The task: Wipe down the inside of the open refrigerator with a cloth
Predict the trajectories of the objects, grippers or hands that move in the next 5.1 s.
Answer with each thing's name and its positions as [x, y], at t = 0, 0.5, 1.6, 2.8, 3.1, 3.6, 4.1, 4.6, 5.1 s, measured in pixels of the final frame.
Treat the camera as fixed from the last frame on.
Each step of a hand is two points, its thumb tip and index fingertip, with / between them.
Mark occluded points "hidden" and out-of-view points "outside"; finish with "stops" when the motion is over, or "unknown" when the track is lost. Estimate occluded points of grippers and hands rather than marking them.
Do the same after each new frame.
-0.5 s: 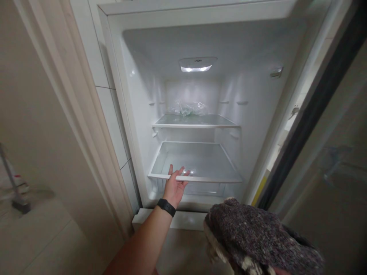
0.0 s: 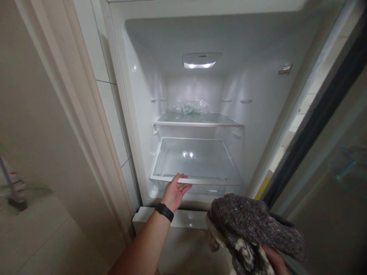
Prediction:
grey and cream cloth: hidden [226, 179] [167, 162] [177, 148] [175, 153] [174, 155] [179, 154] [199, 141] [210, 142]

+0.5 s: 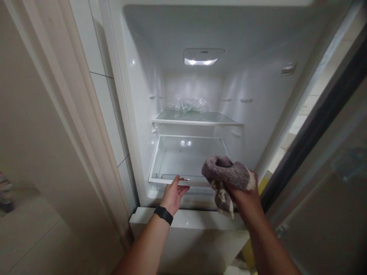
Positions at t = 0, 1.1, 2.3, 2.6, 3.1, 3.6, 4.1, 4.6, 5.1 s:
grey and cream cloth: [227, 180] [165, 161] [176, 147] [174, 152] [173, 155] [178, 153] [198, 140] [209, 141] [172, 144]
right hand: [221, 174]/[237, 167] [167, 169]/[161, 155] [172, 155]/[171, 145] [174, 158]/[171, 148] [175, 161]/[171, 151] [175, 165]/[171, 154] [194, 142]/[200, 136] [203, 143]/[209, 137] [170, 146]/[172, 139]

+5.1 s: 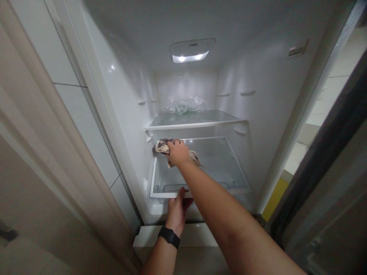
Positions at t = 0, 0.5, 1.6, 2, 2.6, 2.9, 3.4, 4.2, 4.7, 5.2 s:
grey and cream cloth: [170, 150] [213, 143] [176, 149] [208, 142] [178, 150] [185, 148] [219, 155] [222, 171] [216, 149] [221, 168]
right hand: [169, 153]/[170, 145] [209, 146]/[213, 139] [175, 152]/[176, 145] [204, 145]/[208, 138] [176, 154]/[177, 146] [186, 152]/[186, 144] [217, 161]/[220, 152] [222, 177]/[227, 166] [216, 156]/[218, 147] [223, 174]/[226, 164]

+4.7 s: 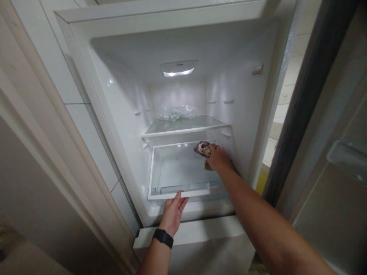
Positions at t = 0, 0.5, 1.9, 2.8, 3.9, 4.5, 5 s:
grey and cream cloth: [208, 152] [212, 169] [182, 182] [181, 188] [181, 183] [181, 176] [169, 157]
left hand: [180, 194]/[181, 193] [180, 193]/[181, 193] [183, 194]/[181, 190] [181, 196]/[180, 189] [191, 191]/[193, 175] [192, 180]/[194, 168] [179, 159]/[181, 151]
right hand: [207, 158]/[209, 150] [214, 174]/[216, 164] [182, 188]/[177, 178] [213, 192]/[210, 198] [207, 188]/[206, 189] [207, 188]/[206, 189] [207, 187]/[209, 191]

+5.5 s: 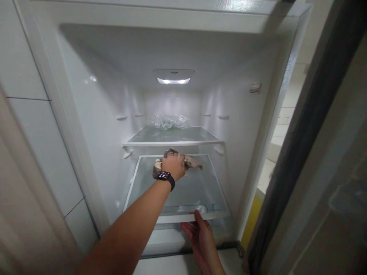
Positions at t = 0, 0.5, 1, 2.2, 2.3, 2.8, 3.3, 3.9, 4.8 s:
grey and cream cloth: [175, 163] [198, 163] [164, 159] [193, 199] [191, 199] [140, 214] [151, 170] [146, 166] [199, 166]
left hand: [185, 164]/[184, 157] [208, 166]/[208, 160] [175, 159]/[176, 153] [203, 211]/[209, 203] [201, 208]/[206, 201] [149, 217]/[158, 201] [161, 168]/[161, 161] [156, 166]/[156, 159] [208, 168]/[209, 163]
right hand: [194, 210]/[194, 215] [195, 209]/[196, 220] [195, 209]/[193, 217] [191, 212]/[195, 204] [190, 212]/[196, 203] [194, 211]/[192, 213] [194, 211]/[193, 214] [194, 210]/[193, 214] [194, 210]/[195, 219]

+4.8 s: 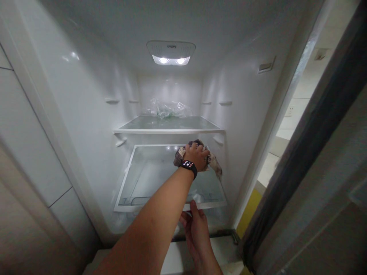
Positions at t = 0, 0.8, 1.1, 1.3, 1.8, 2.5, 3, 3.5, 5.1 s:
grey and cream cloth: [197, 157] [145, 153] [144, 160] [137, 192] [138, 209] [171, 197] [162, 157] [196, 195] [155, 202]
left hand: [206, 158]/[208, 154] [156, 153]/[158, 146] [153, 161]/[155, 152] [146, 191]/[153, 177] [151, 216]/[158, 196] [182, 201]/[190, 188] [173, 159]/[175, 152] [209, 201]/[213, 192] [165, 205]/[172, 191]

